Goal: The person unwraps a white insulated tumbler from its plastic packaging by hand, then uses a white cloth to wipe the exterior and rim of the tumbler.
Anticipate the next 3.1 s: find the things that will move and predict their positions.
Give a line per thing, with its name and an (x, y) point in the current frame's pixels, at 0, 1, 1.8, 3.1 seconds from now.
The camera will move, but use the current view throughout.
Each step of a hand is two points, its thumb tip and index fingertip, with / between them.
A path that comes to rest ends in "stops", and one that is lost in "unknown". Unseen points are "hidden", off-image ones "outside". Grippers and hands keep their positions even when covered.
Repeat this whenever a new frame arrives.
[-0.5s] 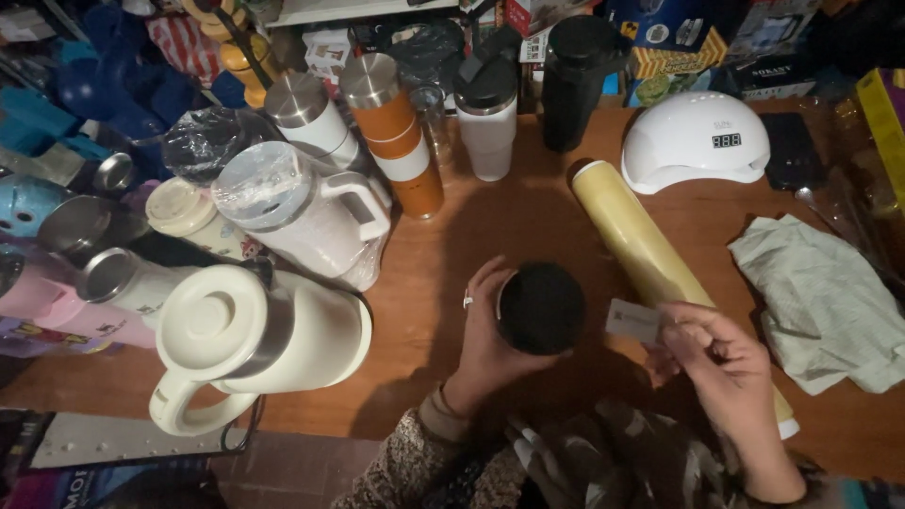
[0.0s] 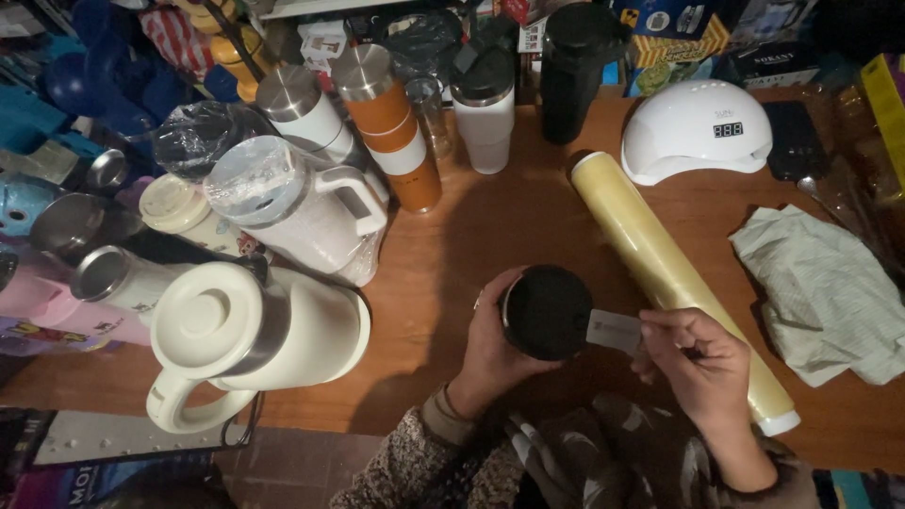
small white label card: (615, 331) (597, 327) stops
right hand: (650, 332)/(643, 320) (628, 328)/(626, 315) (627, 326)/(625, 315) (623, 328)/(619, 318)

